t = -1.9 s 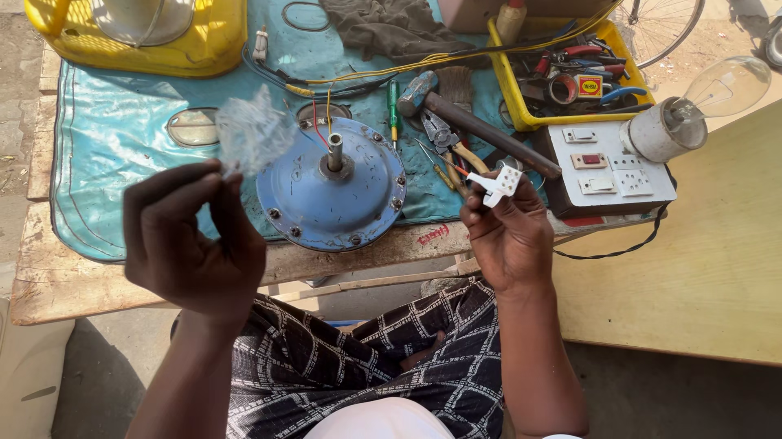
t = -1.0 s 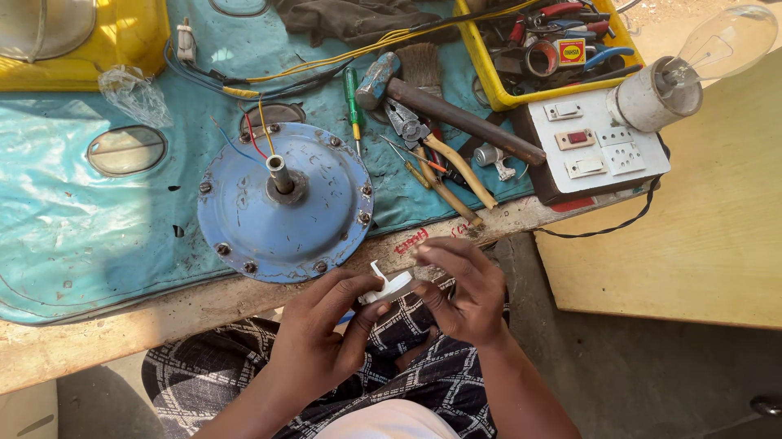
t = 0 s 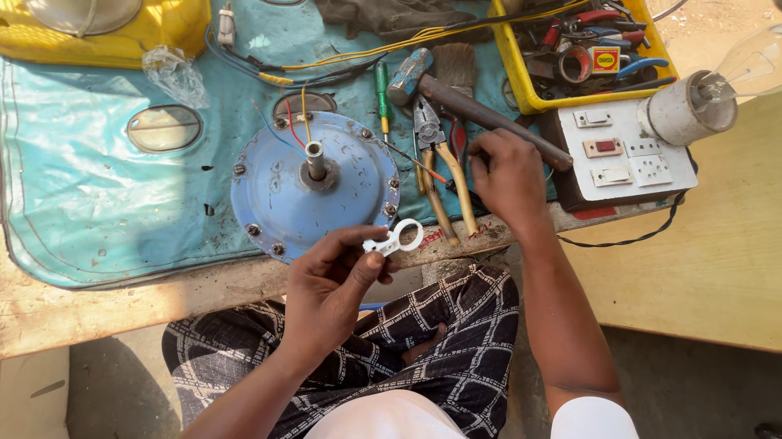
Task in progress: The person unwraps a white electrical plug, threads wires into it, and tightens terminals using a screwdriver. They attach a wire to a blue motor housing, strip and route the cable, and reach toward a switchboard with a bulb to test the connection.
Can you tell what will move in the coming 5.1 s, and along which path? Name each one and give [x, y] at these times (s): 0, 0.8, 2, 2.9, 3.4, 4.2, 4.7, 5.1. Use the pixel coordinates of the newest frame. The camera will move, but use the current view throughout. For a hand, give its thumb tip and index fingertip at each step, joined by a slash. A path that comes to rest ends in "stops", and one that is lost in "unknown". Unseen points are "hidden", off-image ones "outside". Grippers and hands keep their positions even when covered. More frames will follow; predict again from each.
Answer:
bright white plastic ring clamp: [395, 239] [394, 215] [345, 189] [351, 183] [349, 175] [344, 172] [348, 169] [352, 166]
green-handled screwdriver: [382, 100] [382, 100] [382, 100] [382, 100] [382, 100] [382, 100] [389, 130] [437, 94]
yellow-handled pliers: [435, 151] [435, 151] [435, 151] [435, 151] [442, 156] [453, 164] [435, 176] [435, 176]
left hand: [379, 258]/[383, 234] [386, 228]/[391, 204] [336, 205]/[329, 178] [345, 198]/[338, 163] [343, 187]/[334, 164] [345, 188]/[329, 151] [349, 188]/[333, 149] [351, 185]/[336, 149]
right hand: [476, 153]/[475, 148] [396, 236]/[411, 234] [356, 192]/[354, 176] [367, 183]/[364, 167] [366, 175]/[358, 154] [485, 182]/[482, 166] [409, 109]/[389, 108] [460, 73]/[451, 73]

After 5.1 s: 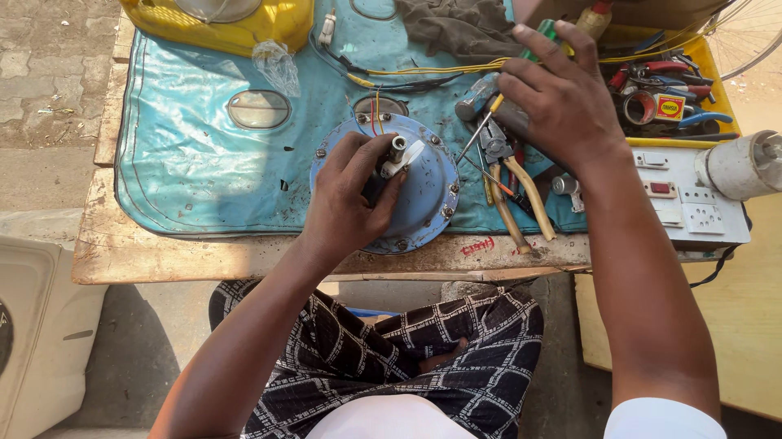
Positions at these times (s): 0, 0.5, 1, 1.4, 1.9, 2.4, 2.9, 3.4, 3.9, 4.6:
green-handled screwdriver: [507, 88] [499, 243] [494, 246] [496, 246] [496, 252] [502, 241] [498, 251] [495, 251] [494, 250] [478, 253]
right hand: [517, 89]/[509, 88] [498, 252]/[512, 228] [496, 256]/[508, 235] [497, 259]/[505, 235] [506, 265]/[514, 258] [509, 258]/[518, 260] [499, 269]/[520, 257] [498, 269]/[522, 258] [496, 266]/[521, 253] [492, 273]/[504, 241]

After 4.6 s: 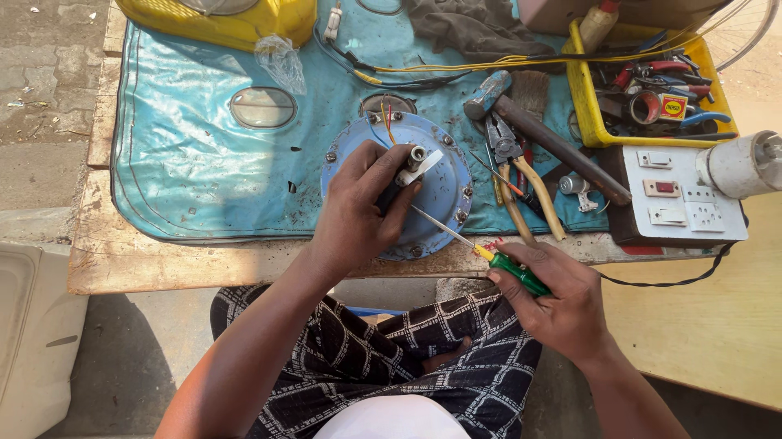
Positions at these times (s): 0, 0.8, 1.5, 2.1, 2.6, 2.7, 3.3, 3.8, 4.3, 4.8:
right hand: [496, 275]/[508, 242] [506, 265]/[520, 249] [513, 269]/[520, 255] [510, 267]/[519, 252] [505, 282]/[510, 265] [505, 273]/[525, 256] [502, 270]/[518, 262] [504, 261]/[502, 272] [502, 264]/[501, 267] [506, 259]/[503, 259]

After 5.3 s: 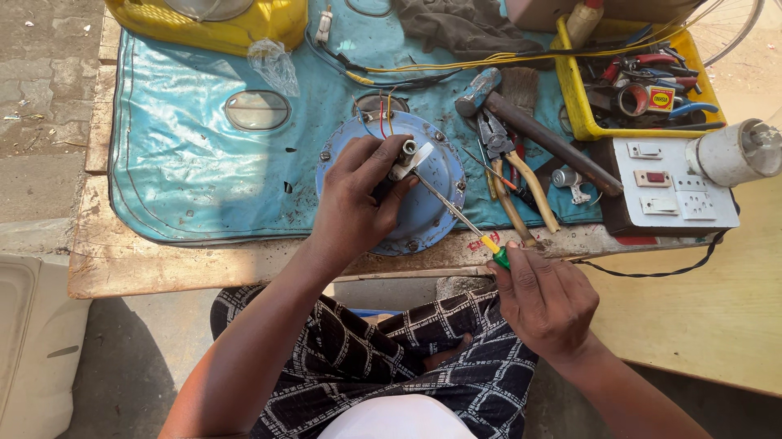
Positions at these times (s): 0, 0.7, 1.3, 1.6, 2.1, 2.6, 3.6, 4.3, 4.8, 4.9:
bright white plastic ring clamp: [413, 160] [412, 162] [419, 146] [418, 141] [414, 139] [384, 136] [387, 146] [379, 143] hidden hidden
green-handled screwdriver: [494, 248] [489, 250] [507, 207] [502, 201] [492, 205] [524, 228] [466, 173] [495, 193] stops
red, yellow and blue motor wires: [382, 118] [382, 118] [382, 118] [382, 118] [382, 118] [382, 118] [382, 118] [416, 168] [435, 171] [432, 171]
left hand: [413, 181]/[407, 138] [411, 185]/[408, 142] [417, 166]/[418, 120] [411, 165]/[418, 121] [413, 162]/[415, 122] [389, 125]/[392, 101] [380, 139]/[397, 98] [398, 186]/[420, 163] [400, 182]/[422, 170] [400, 180]/[423, 171]
right hand: [498, 260]/[511, 241] [492, 264]/[505, 240] [506, 197]/[502, 197] [494, 200]/[496, 198] [500, 204]/[497, 192] [529, 238]/[532, 220] [471, 183]/[472, 163] [423, 187]/[426, 171] [457, 165]/[464, 154] [497, 151]/[502, 144]

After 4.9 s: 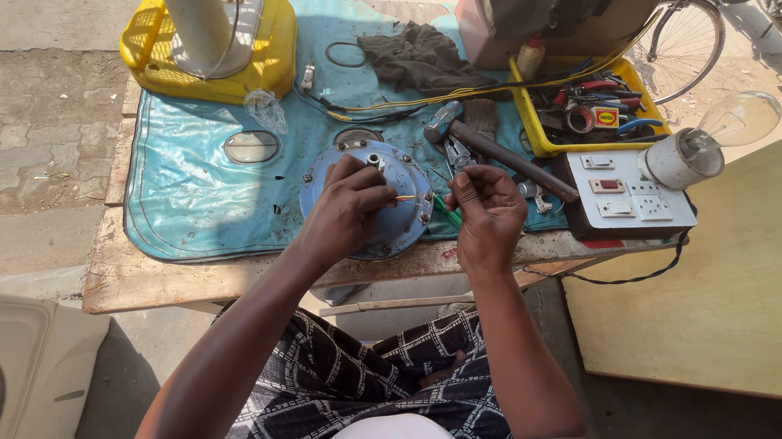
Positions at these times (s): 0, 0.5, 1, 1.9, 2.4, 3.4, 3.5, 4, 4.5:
cylindrical capacitor with leads: [529, 189] [529, 189] [529, 189] [512, 199] [483, 218] [441, 249] [440, 273] [423, 308] [403, 292]
off-white plastic ring clamp: [541, 201] [541, 201] [541, 201] [535, 200] [500, 225] [527, 202] stops
red, yellow and blue motor wires: [404, 198] [401, 195] [395, 194] [388, 191] stops
left hand: [378, 208]/[397, 199] [378, 207]/[394, 199] [388, 206]/[395, 186] [507, 250]/[505, 192] [482, 212]/[471, 197] [456, 243]/[465, 245] [467, 272]/[469, 263] [426, 317]/[424, 310] [411, 295]/[402, 304]
right hand: [461, 177]/[465, 172] [404, 198]/[406, 191] [587, 209]/[587, 211] [546, 204]/[548, 187] [506, 235]/[516, 226] [529, 243]/[539, 224] [475, 286]/[494, 253] [462, 302]/[445, 290] [454, 264]/[451, 259]

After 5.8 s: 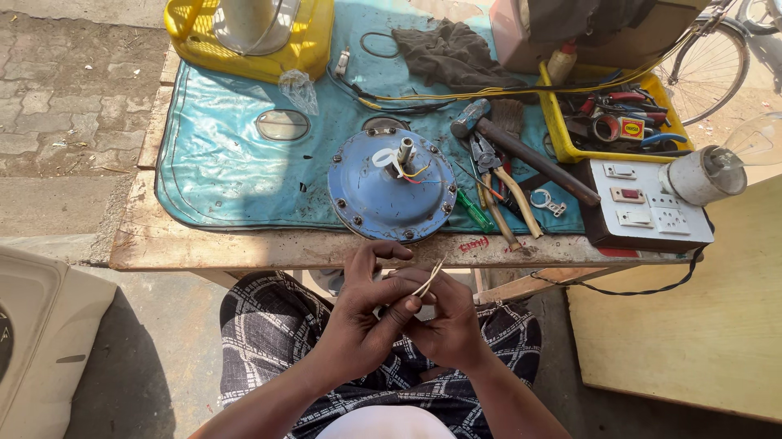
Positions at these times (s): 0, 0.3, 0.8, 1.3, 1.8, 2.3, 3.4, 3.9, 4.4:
bright white plastic ring clamp: [385, 157] [385, 157] [397, 171] [397, 180] [394, 180] [388, 163] stops
cylindrical capacitor with leads: [422, 307] [409, 240] [400, 190] [400, 192] [392, 180] [387, 165] stops
left hand: [421, 304]/[431, 295] [328, 227]/[346, 202] [387, 172]/[382, 167] [382, 184]/[388, 177] [387, 187]/[368, 177] [378, 168]/[368, 143] [403, 215]/[398, 208] [405, 225]/[412, 215] [416, 216]/[408, 207]
right hand: [388, 316]/[392, 277] [406, 260]/[417, 231] [390, 213]/[405, 195] [395, 220]/[410, 197] [390, 203]/[425, 202] [430, 225]/[433, 217] [436, 221]/[436, 213] [431, 221]/[427, 215] [428, 219]/[445, 224]

